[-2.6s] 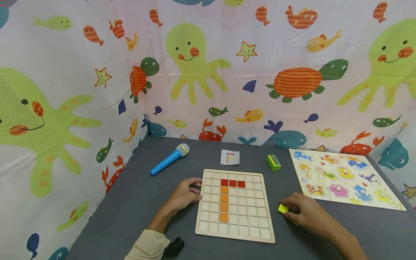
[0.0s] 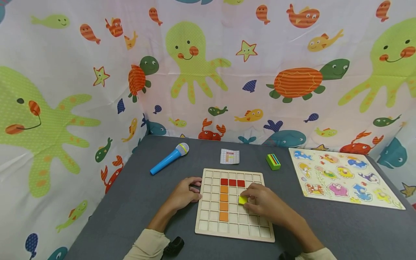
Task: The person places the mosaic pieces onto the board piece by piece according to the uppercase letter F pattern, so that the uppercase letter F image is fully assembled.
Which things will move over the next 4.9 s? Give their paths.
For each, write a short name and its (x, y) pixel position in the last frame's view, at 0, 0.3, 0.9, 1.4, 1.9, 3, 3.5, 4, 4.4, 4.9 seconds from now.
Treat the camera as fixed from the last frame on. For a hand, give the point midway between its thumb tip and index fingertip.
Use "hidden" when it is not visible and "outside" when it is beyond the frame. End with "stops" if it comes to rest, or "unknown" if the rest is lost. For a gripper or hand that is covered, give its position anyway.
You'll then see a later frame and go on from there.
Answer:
yellow square mosaic tile: (242, 200) (239, 199) (234, 198) stops
right hand: (243, 200) (240, 199) (235, 198) (234, 197) (234, 197) (254, 199) (266, 201) (276, 205) (282, 208) (287, 213)

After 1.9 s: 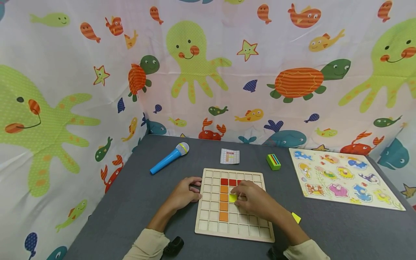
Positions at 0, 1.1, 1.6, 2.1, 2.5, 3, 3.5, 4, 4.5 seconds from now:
yellow square mosaic tile: (296, 217) (296, 217) (296, 217) (296, 217) (296, 217) (295, 218) (295, 218) (294, 217) (286, 213)
right hand: (234, 197) (254, 199) (266, 201) (276, 206) (282, 208) (287, 214) (291, 216) (291, 216) (283, 213)

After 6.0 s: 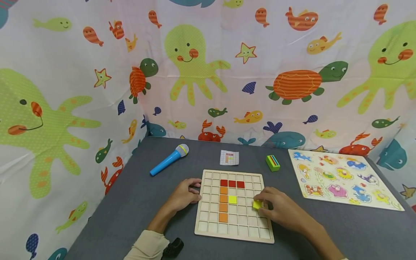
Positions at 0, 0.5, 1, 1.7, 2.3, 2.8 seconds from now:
yellow square mosaic tile: (257, 205) (250, 203) (245, 202) (241, 200) stops
right hand: (256, 204) (250, 202) (245, 202) (243, 199) (243, 199) unknown

